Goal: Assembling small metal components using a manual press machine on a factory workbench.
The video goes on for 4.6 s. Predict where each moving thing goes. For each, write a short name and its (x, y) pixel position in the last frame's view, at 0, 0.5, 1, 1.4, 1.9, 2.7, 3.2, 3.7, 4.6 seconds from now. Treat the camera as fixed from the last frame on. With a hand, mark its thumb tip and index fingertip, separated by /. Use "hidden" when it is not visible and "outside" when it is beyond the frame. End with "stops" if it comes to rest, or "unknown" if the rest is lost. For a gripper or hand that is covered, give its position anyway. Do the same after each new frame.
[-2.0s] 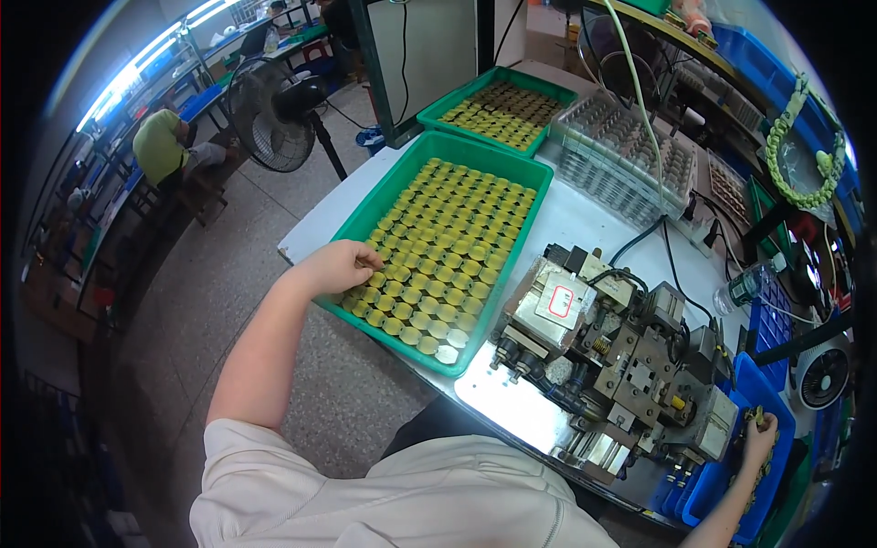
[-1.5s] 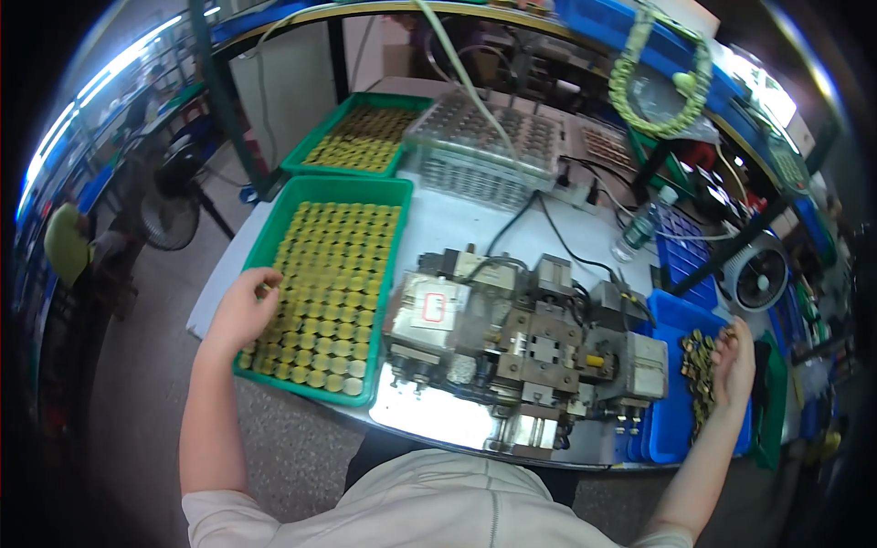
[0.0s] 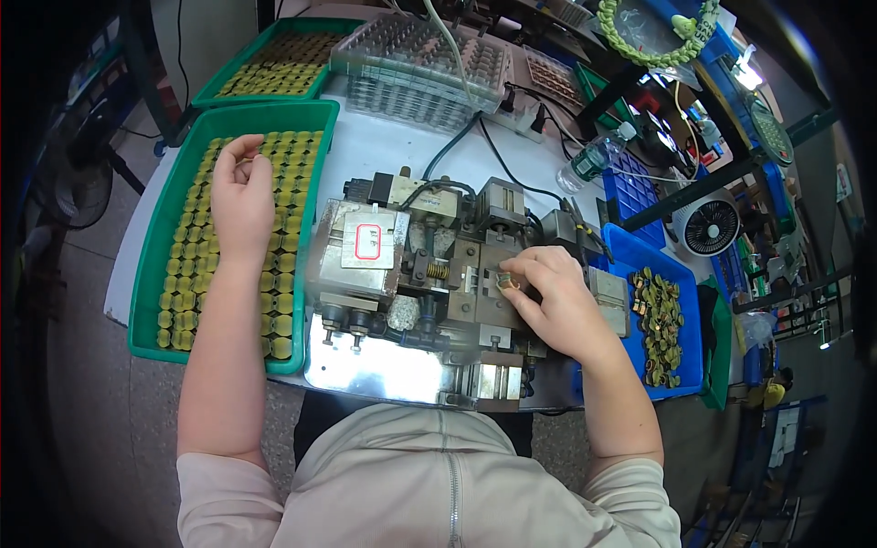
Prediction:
small yellow-taped coil component: (506, 281) (503, 284) (500, 286) (518, 282) (502, 285) (183, 256) (187, 274) (197, 276) (198, 277)
small yellow-taped coil component: hidden hidden hidden hidden hidden (681, 354) hidden hidden (695, 309)
left hand: (262, 159)/(261, 139) (263, 160)/(263, 141) (261, 157)/(262, 139) (498, 276)/(511, 260) (490, 293)/(506, 275) (183, 266)/(187, 243) (184, 292)/(188, 272) (189, 295)/(198, 275) (194, 286)/(199, 273)
right hand: (514, 292)/(509, 269) (516, 297)/(506, 270) (518, 308)/(500, 278) (553, 304)/(538, 270) (680, 359)/(684, 350) (662, 340)/(666, 325) (709, 327)/(708, 318) (711, 318)/(708, 304) (699, 314)/(696, 297)

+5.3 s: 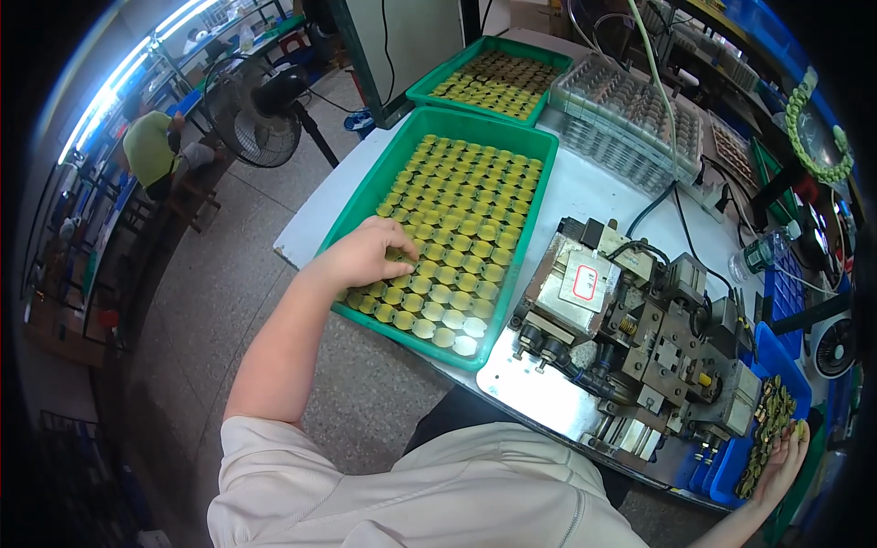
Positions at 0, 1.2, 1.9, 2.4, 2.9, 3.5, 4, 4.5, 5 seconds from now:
small yellow-taped coil component: (799, 430) (727, 369) (678, 355) (670, 354) (664, 353) (665, 352) (661, 301) (355, 250) (351, 282)
left hand: (402, 271)/(407, 257) (410, 169)/(415, 157) (465, 163)/(463, 146) (472, 166)/(473, 150) (550, 181)/(561, 161) (653, 357)/(671, 346) (647, 320)/(666, 305) (350, 262)/(358, 237) (339, 292)/(348, 279)
right hand: (796, 436)/(800, 418) (718, 386)/(732, 355) (682, 369)/(685, 342) (680, 373)/(678, 349) (676, 376)/(667, 354) (791, 450)/(796, 434) (738, 483)/(744, 494) (752, 466)/(758, 463) (766, 452)/(767, 461)

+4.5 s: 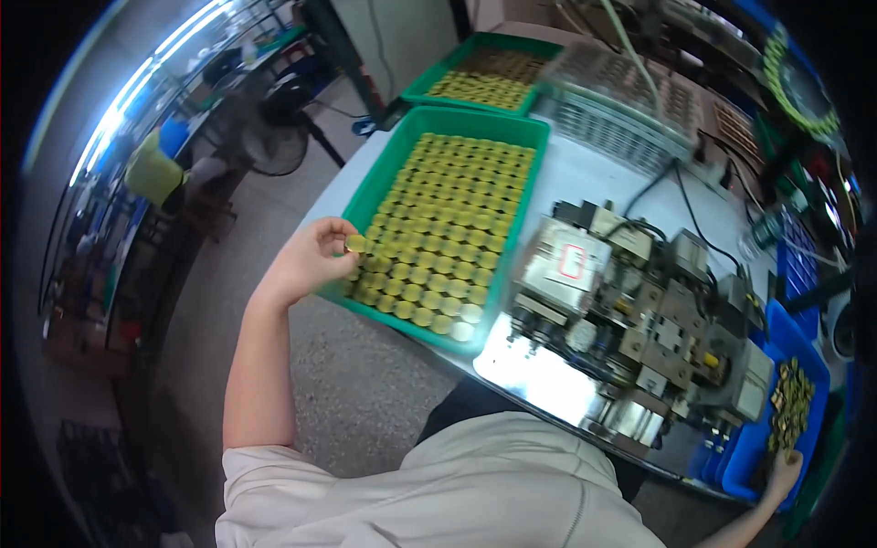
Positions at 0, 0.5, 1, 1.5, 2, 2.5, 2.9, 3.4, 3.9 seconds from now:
large green tray of yellow components: (441, 226) (441, 226) (441, 226) (441, 226) (441, 226) (425, 235) (410, 231) (419, 228) (438, 219)
small yellow-taped coil component: (355, 244) (356, 276) (360, 288) (359, 291) (361, 289) hidden hidden hidden hidden
small yellow-taped coil component: (792, 458) (792, 447) (792, 449) (792, 448) (796, 446) hidden hidden hidden (768, 472)
left hand: (351, 255)/(358, 232) (345, 286)/(353, 273) (349, 292)/(359, 286) (353, 290)/(359, 287) (351, 261)/(359, 258) (336, 243)/(339, 226) (340, 249)/(342, 234) (342, 250)/(345, 233) (315, 236)/(318, 225)
right hand: (771, 454)/(777, 450) (784, 438)/(785, 447) (786, 437)/(790, 442) (785, 440)/(789, 446) (795, 432)/(798, 437) (805, 324)/(813, 324) (776, 281)/(786, 277) (718, 317)/(731, 314) (765, 458)/(775, 464)

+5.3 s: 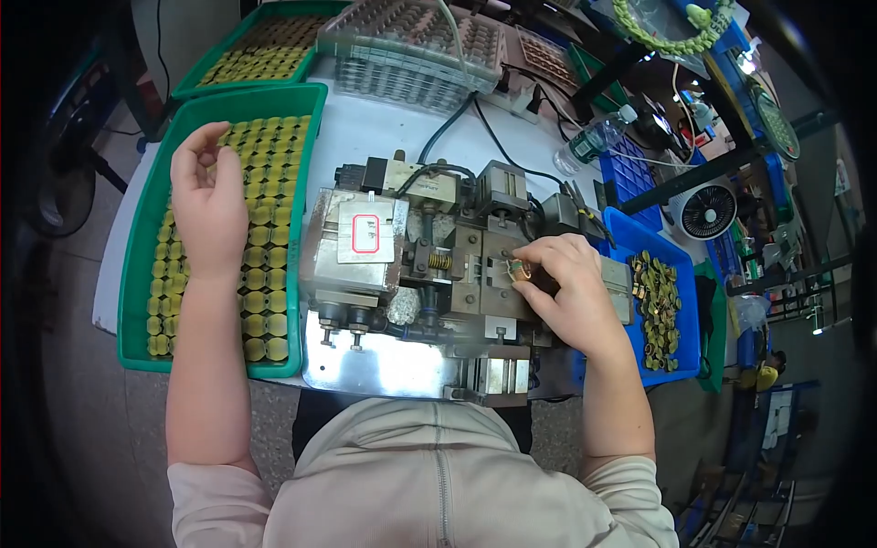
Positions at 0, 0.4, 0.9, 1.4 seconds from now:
left hand: (226, 153)/(223, 127) (230, 153)/(230, 127) (229, 155)/(231, 130) (451, 220)/(470, 200)

